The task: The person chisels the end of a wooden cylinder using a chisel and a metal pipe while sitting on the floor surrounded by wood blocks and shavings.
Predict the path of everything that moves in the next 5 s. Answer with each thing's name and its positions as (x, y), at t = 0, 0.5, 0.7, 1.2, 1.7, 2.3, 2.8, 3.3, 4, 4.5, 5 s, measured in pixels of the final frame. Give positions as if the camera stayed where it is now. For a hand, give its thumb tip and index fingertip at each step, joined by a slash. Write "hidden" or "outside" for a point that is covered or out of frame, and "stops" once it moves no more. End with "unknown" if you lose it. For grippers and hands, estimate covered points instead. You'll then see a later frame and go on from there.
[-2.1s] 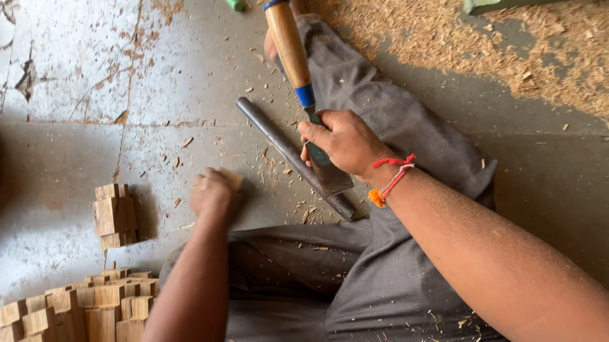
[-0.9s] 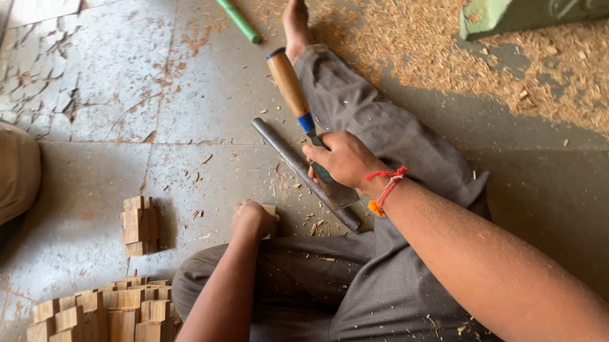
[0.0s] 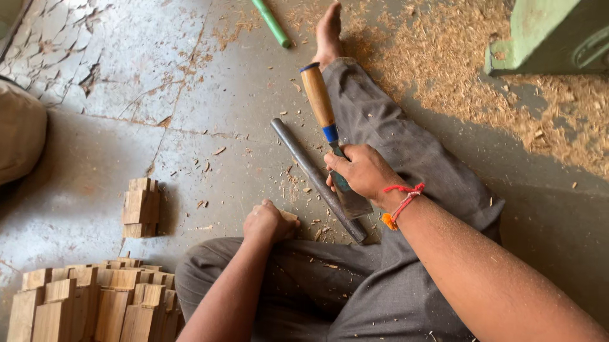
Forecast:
wooden-handled chisel: (332, 139) (335, 150) (335, 153) (281, 172) (250, 163) (275, 161) (269, 166) (274, 162) (268, 164) stops
dark metal pipe: (319, 181) (319, 181) (319, 181) (319, 181) (336, 191) (375, 88) (361, 95) (435, 107) (395, 58) (329, 100) (363, 78)
small wooden block: (287, 219) (280, 236) stops
left hand: (296, 225)/(270, 214) (351, 253)/(331, 258) (341, 241)/(321, 244) (265, 144)/(279, 141) (265, 142)/(264, 145) (296, 131)/(293, 140) (287, 138)/(284, 140) (290, 132)/(286, 136) (284, 133)/(282, 139) (283, 140)/(281, 145) (280, 139)/(278, 142)
right hand: (327, 158)/(329, 172) (329, 164)/(331, 176) (328, 168)/(330, 179) (302, 191)/(300, 199) (332, 207)/(343, 187) (348, 108)/(360, 110) (387, 134)/(404, 116) (394, 65)/(410, 74) (380, 100)/(396, 84) (361, 115)/(367, 96) unknown

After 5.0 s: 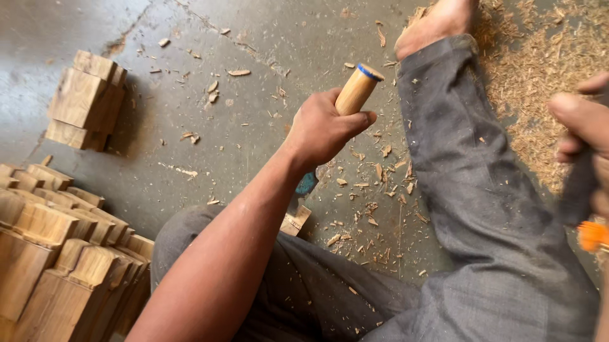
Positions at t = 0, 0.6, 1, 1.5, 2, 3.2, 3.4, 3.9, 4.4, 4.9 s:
wooden-handled chisel: (328, 143) (340, 151) (344, 177) (276, 194) (247, 199) (265, 201) (265, 199) (262, 210) (268, 203) (289, 188)
dark metal pipe: (505, 91) (574, 87) (463, 145) (412, 227) (447, 259) (421, 223) (414, 213) (409, 205) (427, 239) (435, 252)
left hand: (372, 119)/(353, 114) (385, 125)/(366, 123) (395, 146)/(375, 130) (330, 209)/(324, 190) (295, 214)/(297, 196) (300, 211)/(305, 201) (293, 215)/(298, 198) (309, 230)/(298, 202) (314, 213)/(310, 198) (334, 202)/(311, 171)

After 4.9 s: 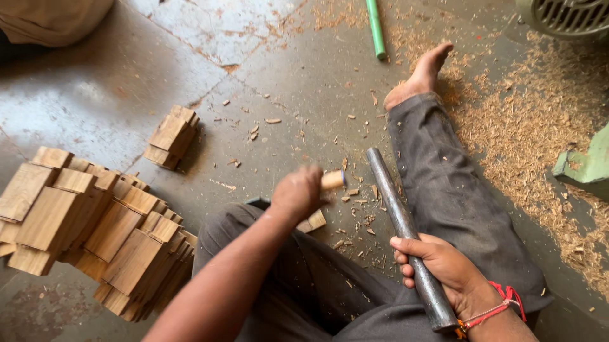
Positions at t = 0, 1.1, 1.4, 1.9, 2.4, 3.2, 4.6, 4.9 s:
wooden-handled chisel: (298, 191) (314, 182) (313, 180) (312, 179) (312, 178) (306, 181) (303, 183) (308, 191)
dark metal pipe: (408, 237) (413, 243) (413, 242) (414, 245) (414, 210) (519, 226) (405, 152) (506, 104)
left hand: (333, 204)/(316, 178) (353, 190)/(333, 185) (351, 191)/(331, 186) (348, 193)/(333, 187) (347, 193)/(327, 184) (338, 190)/(321, 187) (332, 187)/(319, 185) (338, 201)/(323, 193)
right hand: (396, 241)/(399, 247) (402, 247)/(402, 253) (400, 246)/(401, 252) (402, 250)/(402, 256) (400, 255)/(405, 245) (453, 250)/(473, 221) (437, 227)/(466, 204) (477, 248)/(505, 227)

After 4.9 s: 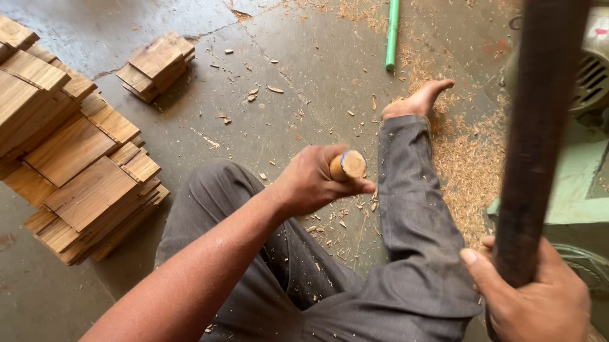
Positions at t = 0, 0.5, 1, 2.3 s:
dark metal pipe: (535, 152) (548, 167) (564, 259) (425, 159)
left hand: (371, 188)/(351, 177) (369, 191)/(349, 179) (373, 196)/(356, 181) (372, 199)/(357, 188)
right hand: (471, 258)/(495, 247) (476, 268)/(493, 256) (492, 258)/(508, 247) (443, 239)/(462, 223)

